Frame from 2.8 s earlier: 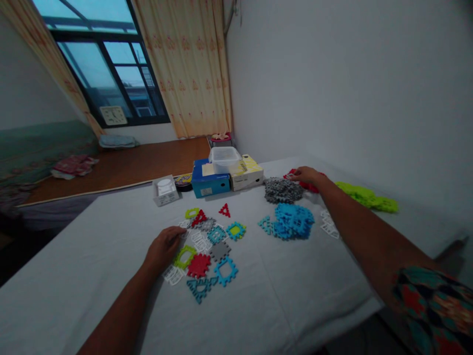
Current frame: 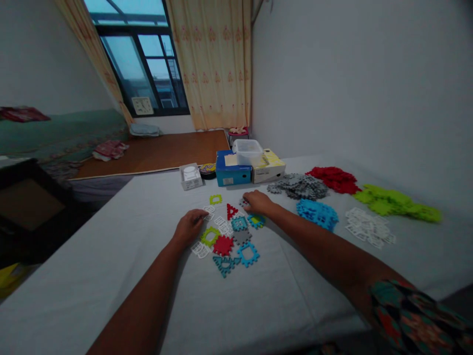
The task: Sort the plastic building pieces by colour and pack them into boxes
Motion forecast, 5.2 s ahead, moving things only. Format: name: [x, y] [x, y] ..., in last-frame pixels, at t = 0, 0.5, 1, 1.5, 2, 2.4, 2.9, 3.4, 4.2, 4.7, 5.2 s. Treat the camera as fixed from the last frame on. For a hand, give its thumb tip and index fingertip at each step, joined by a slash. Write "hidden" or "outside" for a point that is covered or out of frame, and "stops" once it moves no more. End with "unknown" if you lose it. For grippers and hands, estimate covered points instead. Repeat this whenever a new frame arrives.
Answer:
grey toothed piece: [244, 203] [290, 177] hidden hidden hidden hidden hidden hidden hidden hidden hidden
blue square frame piece: [256, 221] [256, 221] [256, 219] [273, 205] [285, 215] [287, 217] [287, 217] hidden hidden hidden hidden
teal patterned square piece: [239, 224] [239, 224] [239, 224] [239, 224] [239, 224] [239, 224] [246, 228] [282, 215] [283, 218] stops
small white lattice piece: hidden hidden hidden hidden hidden hidden hidden hidden [249, 225] [251, 225] [334, 197]
right hand: [246, 209]/[246, 202] [288, 178]/[291, 171] [256, 227]/[249, 213] [269, 211]/[268, 201] [283, 222]/[280, 208] [252, 227]/[244, 216] [245, 238]/[244, 229] [278, 221]/[273, 209] [252, 236]/[248, 229] [254, 231]/[253, 230] [333, 203]/[328, 199]

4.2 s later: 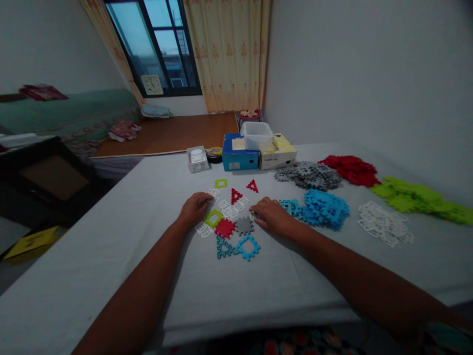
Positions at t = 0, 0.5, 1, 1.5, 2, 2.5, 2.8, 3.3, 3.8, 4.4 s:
small white lattice piece: [252, 211] [254, 211] [347, 189] [364, 200] hidden hidden hidden hidden hidden hidden
small white lattice piece: hidden hidden hidden hidden hidden [237, 208] [249, 198] [381, 205] hidden hidden
right hand: [255, 221]/[250, 214] [256, 217]/[256, 216] [345, 195]/[340, 191] [360, 197]/[354, 194] [236, 215]/[231, 210] [238, 220]/[236, 211] [253, 203]/[253, 203] [386, 203]/[384, 202] [281, 212]/[275, 209] [241, 218]/[241, 211]

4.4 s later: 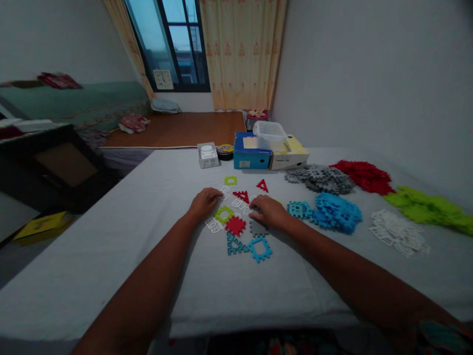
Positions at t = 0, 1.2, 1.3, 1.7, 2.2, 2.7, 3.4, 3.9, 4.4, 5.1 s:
small white lattice piece: [251, 209] [374, 198] [393, 210] hidden hidden hidden hidden hidden hidden hidden
small white lattice piece: hidden [236, 202] [236, 202] [236, 202] [236, 203] [256, 193] [401, 215] hidden hidden hidden
small white lattice piece: hidden [254, 197] [254, 197] [254, 197] [254, 197] [254, 197] [254, 197] [254, 197] [253, 197] [403, 216]
right hand: [251, 216]/[250, 209] [374, 198]/[372, 196] [395, 208]/[394, 208] [353, 197]/[345, 193] [239, 209]/[238, 204] [257, 195]/[255, 196] [406, 216]/[403, 216] [275, 209]/[271, 206] [255, 200]/[258, 200] [408, 215]/[406, 214]

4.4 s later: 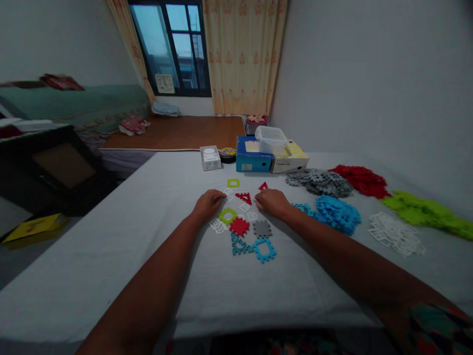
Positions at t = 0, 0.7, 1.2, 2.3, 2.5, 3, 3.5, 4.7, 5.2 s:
small white lattice piece: [256, 199] [399, 218] hidden hidden hidden hidden hidden hidden hidden
small white lattice piece: [252, 216] [252, 216] [252, 216] [337, 201] [403, 220] hidden hidden hidden hidden
small white lattice piece: hidden hidden hidden hidden [241, 212] [241, 212] [241, 221] [323, 196] [411, 221]
right hand: [258, 202]/[260, 202] [404, 216]/[401, 216] [345, 203]/[338, 199] [340, 205]/[336, 204] [406, 217]/[406, 219] [326, 207]/[320, 205] [250, 228]/[241, 231] [330, 200]/[327, 198] [417, 221]/[413, 219]

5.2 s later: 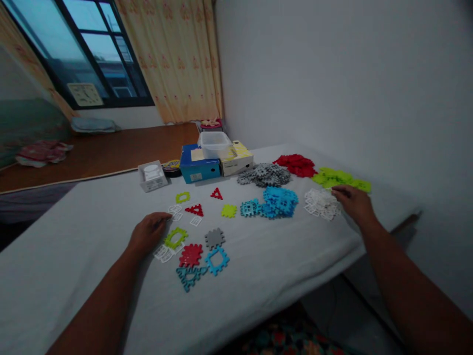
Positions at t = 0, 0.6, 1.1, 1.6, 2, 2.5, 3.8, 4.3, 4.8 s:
small white lattice piece: [195, 221] [195, 221] [194, 221] [259, 191] [323, 188] hidden hidden hidden hidden
small white lattice piece: hidden hidden hidden [176, 217] [176, 217] [176, 217] [253, 192] [316, 187] hidden
right hand: [332, 192]/[331, 190] [230, 222]/[225, 220] [195, 227]/[199, 224] [263, 194]/[260, 192] [325, 186]/[325, 186] [282, 178]/[280, 178] [256, 195]/[253, 194] [317, 186]/[316, 184] [192, 219]/[188, 218]

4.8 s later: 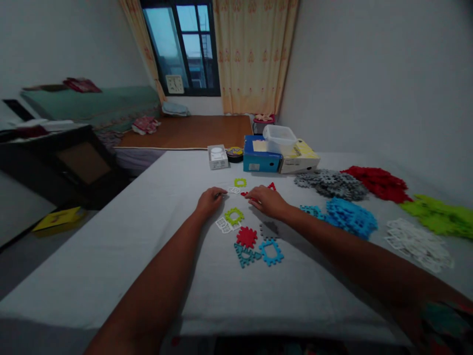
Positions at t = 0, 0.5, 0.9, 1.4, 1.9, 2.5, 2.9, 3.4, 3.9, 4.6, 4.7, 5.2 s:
lime green square frame piece: [234, 217] [234, 217] [234, 217] [234, 217] [234, 217] [234, 217] [237, 206] stops
small white lattice piece: [234, 191] [230, 192] [273, 196] [421, 226] hidden hidden hidden hidden hidden hidden hidden hidden
small white lattice piece: [226, 228] [226, 228] [226, 228] [226, 228] [226, 228] [226, 228] [226, 228] [238, 210] [388, 210] hidden hidden hidden
right hand: [250, 202]/[246, 200] [236, 191]/[235, 190] [277, 198]/[276, 199] [425, 227]/[421, 229] [430, 213]/[422, 210] [252, 226]/[245, 224] [238, 220]/[234, 217] [241, 212]/[243, 212] [391, 211]/[383, 209] [287, 225]/[282, 222] [262, 230]/[257, 227] [226, 227]/[227, 226]

